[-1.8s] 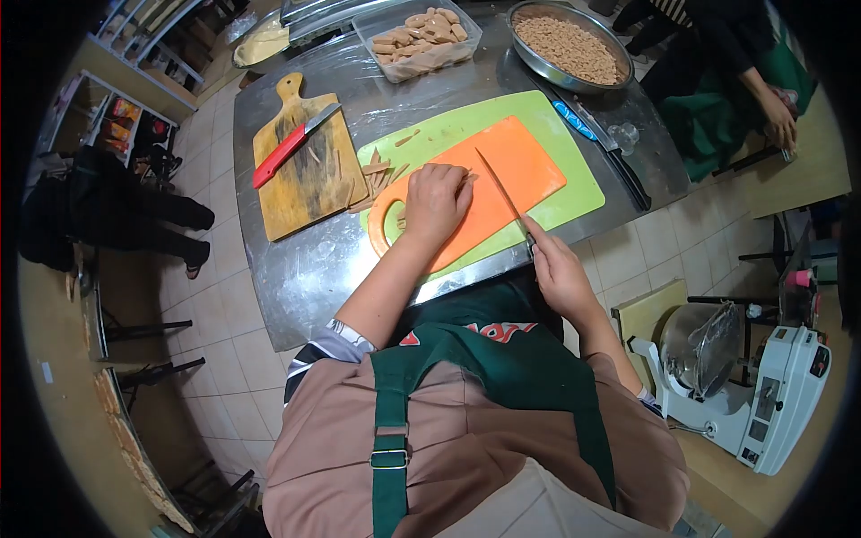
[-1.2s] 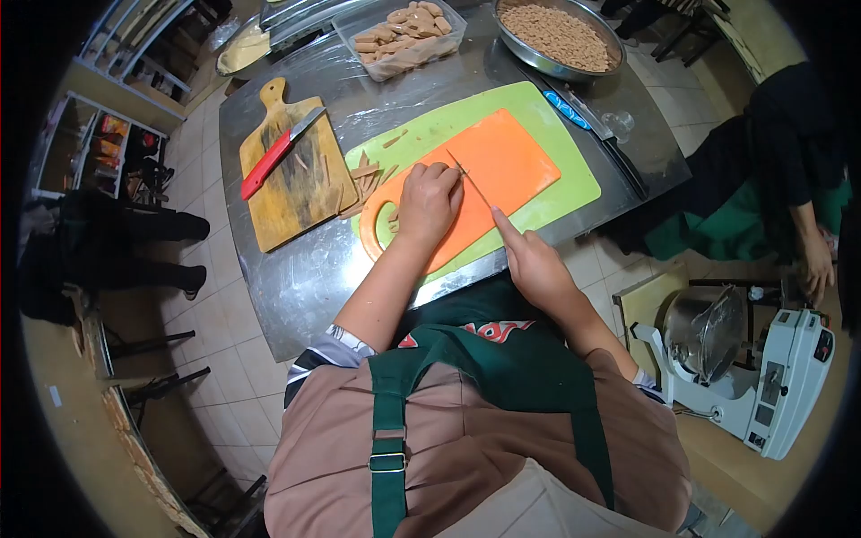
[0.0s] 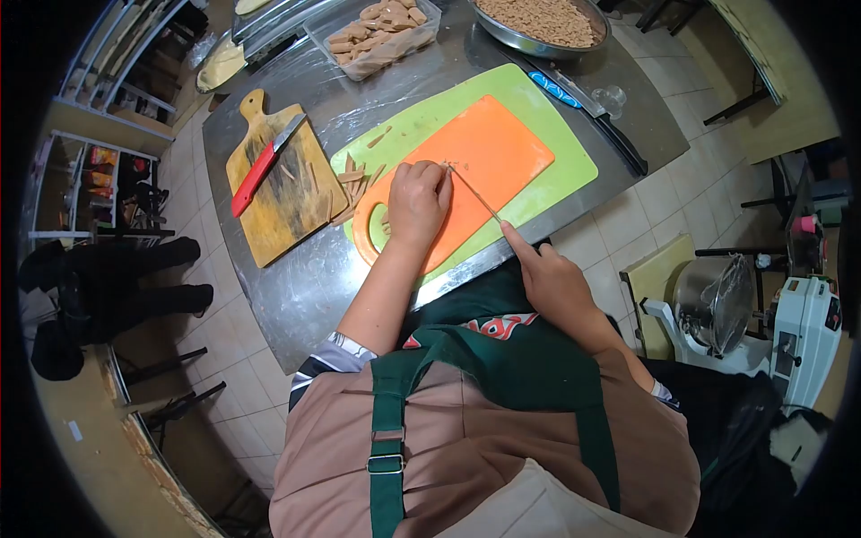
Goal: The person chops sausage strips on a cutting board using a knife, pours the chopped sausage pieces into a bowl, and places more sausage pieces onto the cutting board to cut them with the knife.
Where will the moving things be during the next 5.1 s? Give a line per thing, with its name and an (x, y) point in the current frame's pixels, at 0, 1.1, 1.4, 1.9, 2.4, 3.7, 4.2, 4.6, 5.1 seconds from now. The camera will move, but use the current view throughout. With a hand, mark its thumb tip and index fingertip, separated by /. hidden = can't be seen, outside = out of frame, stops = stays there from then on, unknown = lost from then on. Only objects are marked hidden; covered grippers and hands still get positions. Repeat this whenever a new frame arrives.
long kitchen knife with dark handle: (491, 211) (467, 193) (487, 210) (477, 210) (470, 203) (461, 196) (476, 219) (453, 195) (481, 220)
bunch of sausage strips: (445, 168) (441, 170) (441, 174) (436, 174) (439, 175) (434, 178) (435, 181) stops
left hand: (447, 177)/(442, 178) (443, 179)/(440, 175) (440, 180)/(436, 178) (438, 181)/(432, 186) (438, 184)/(432, 186) (437, 186)/(433, 187) (437, 189)/(433, 189) (436, 188)/(432, 188) (449, 208)/(433, 188)
right hand: (528, 265)/(506, 225) (502, 244)/(483, 203) (521, 260)/(502, 220) (513, 259)/(493, 219) (504, 253)/(483, 211) (496, 236)/(478, 200) (514, 267)/(494, 229) (486, 241)/(465, 202) (515, 267)/(497, 229)

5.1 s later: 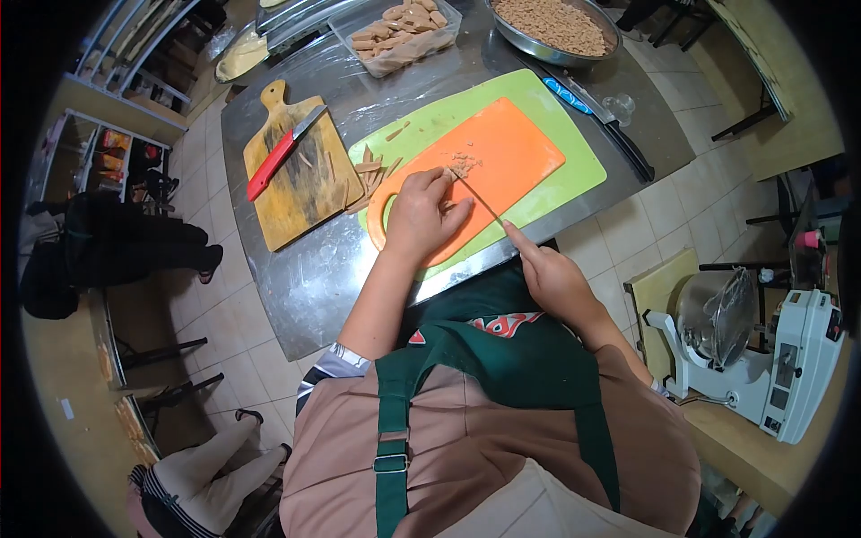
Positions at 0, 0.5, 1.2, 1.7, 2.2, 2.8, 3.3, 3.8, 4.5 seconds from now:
long kitchen knife with dark handle: (494, 214) (495, 213) (479, 200) (491, 216) (463, 191) (482, 214) (488, 222) (458, 197) (471, 215)
left hand: (463, 201)/(448, 180) (455, 190)/(449, 176) (453, 185)/(450, 181) (451, 184)/(445, 183) (450, 185)/(444, 183) (447, 191)/(443, 188) (444, 190)/(440, 191) stops
right hand: (525, 261)/(509, 223) (526, 257)/(510, 218) (511, 247)/(493, 207) (523, 259)/(506, 222) (496, 239)/(476, 200) (518, 261)/(497, 222) (520, 269)/(502, 230) (494, 248)/(473, 207) (507, 261)/(484, 220)

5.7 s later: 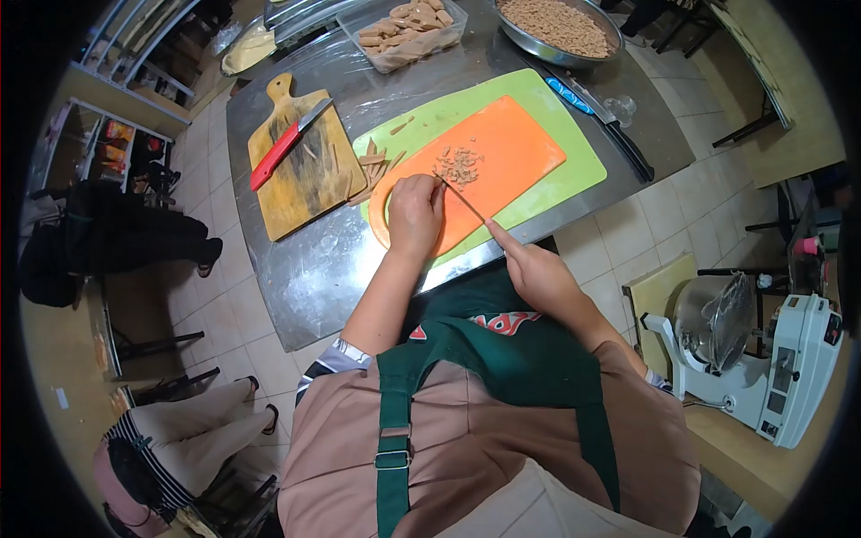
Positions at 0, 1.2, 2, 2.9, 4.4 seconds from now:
long kitchen knife with dark handle: (479, 215) (488, 212) (467, 207) (479, 211) (465, 198)
bunch of sausage strips: (439, 182) (439, 179) (436, 181) (424, 197) (435, 182)
left hand: (443, 187)/(437, 186) (441, 187)/(440, 183) (438, 187)/(432, 187) (427, 218)/(411, 192) (440, 185)/(435, 184)
right hand: (510, 258)/(492, 218) (524, 261)/(504, 220) (504, 255)/(481, 215) (513, 251)/(494, 212) (501, 243)/(479, 204)

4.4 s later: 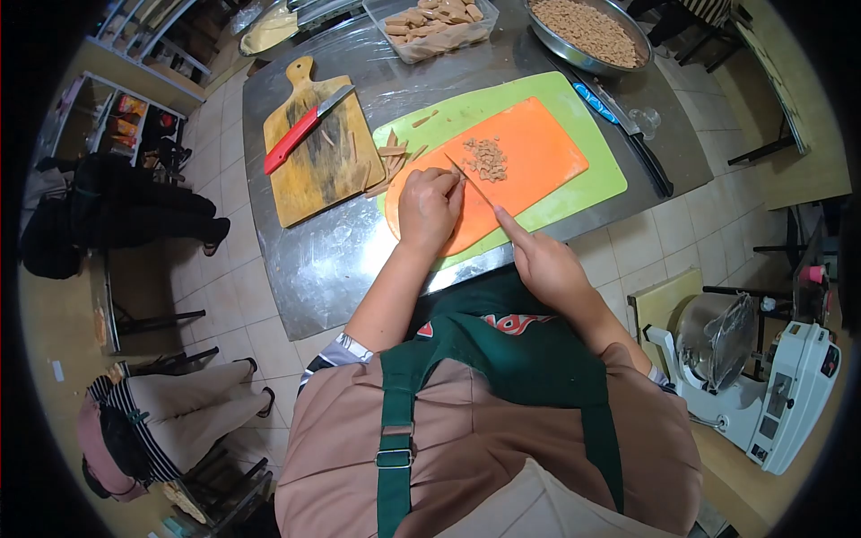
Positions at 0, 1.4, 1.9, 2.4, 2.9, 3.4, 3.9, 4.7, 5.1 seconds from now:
long kitchen knife with dark handle: (486, 199) (489, 211) (499, 219) (477, 199) (490, 217) (488, 216) (509, 204) (514, 204) (487, 184)
bunch of sausage strips: (456, 180) (454, 180) (453, 183) (452, 184) (453, 185) (450, 184) (465, 169) stops
right hand: (518, 247)/(500, 206) (521, 264)/(502, 221) (530, 268)/(512, 227) (507, 248)/(488, 206) (524, 267)/(505, 224) (521, 264)/(503, 221) (538, 254)/(520, 210) (542, 255)/(528, 213) (519, 236)/(502, 195)

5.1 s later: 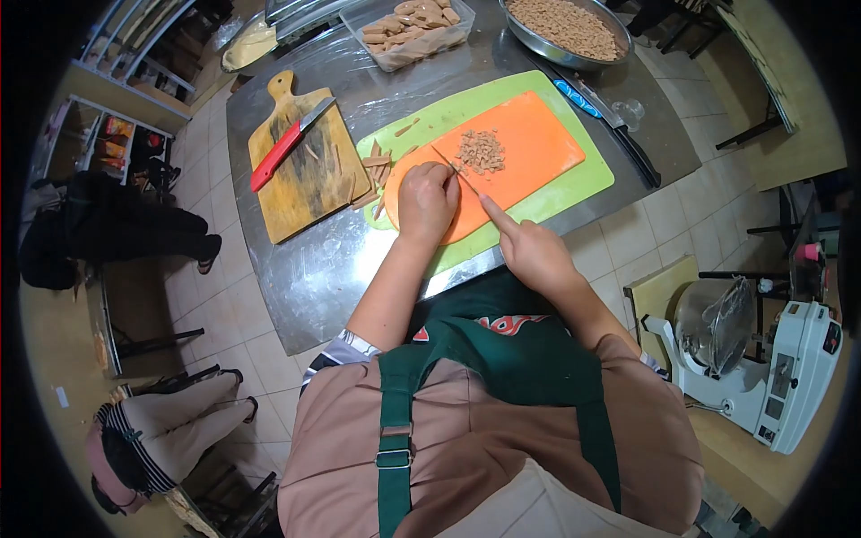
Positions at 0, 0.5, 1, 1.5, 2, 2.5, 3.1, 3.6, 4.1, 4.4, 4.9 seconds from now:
long kitchen knife with dark handle: (472, 188) (490, 210) (486, 202) (501, 195) (493, 192) (483, 191) (495, 204) (497, 204) (486, 200) (487, 206) (499, 197)
right hand: (507, 238)/(488, 198) (525, 256)/(504, 214) (520, 248)/(500, 208) (534, 244)/(516, 200) (523, 242)/(506, 200) (516, 240)/(496, 199) (528, 251)/(509, 209) (528, 252)/(512, 210) (519, 248)/(499, 209) (522, 253)/(502, 210) (530, 246)/(514, 205)

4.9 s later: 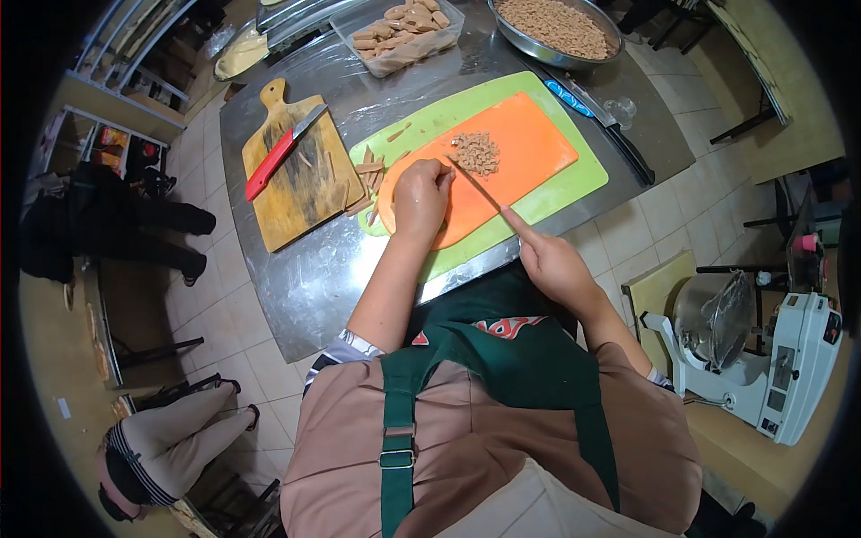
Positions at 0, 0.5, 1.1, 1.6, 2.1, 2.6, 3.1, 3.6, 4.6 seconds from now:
long kitchen knife with dark handle: (492, 200) (485, 200) (482, 201) (477, 197) (490, 205) (490, 207) (500, 207) (501, 190) (511, 187)
few thin sausage strips: hidden hidden hidden hidden hidden hidden (411, 207) (411, 201) (412, 189)
left hand: (449, 176)/(443, 176) (445, 179)/(441, 177) (443, 178)/(440, 176) (443, 179)/(439, 178) (442, 177)/(434, 175) (439, 175)/(433, 168) (371, 170)/(376, 160) (424, 214)/(404, 210) (409, 194)/(404, 179)
right hand: (524, 248)/(507, 207) (517, 245)/(498, 205) (516, 246)/(494, 209) (513, 244)/(491, 205) (527, 251)/(505, 208) (526, 243)/(502, 206) (538, 238)/(516, 204) (530, 219)/(511, 190) (539, 213)/(520, 181)

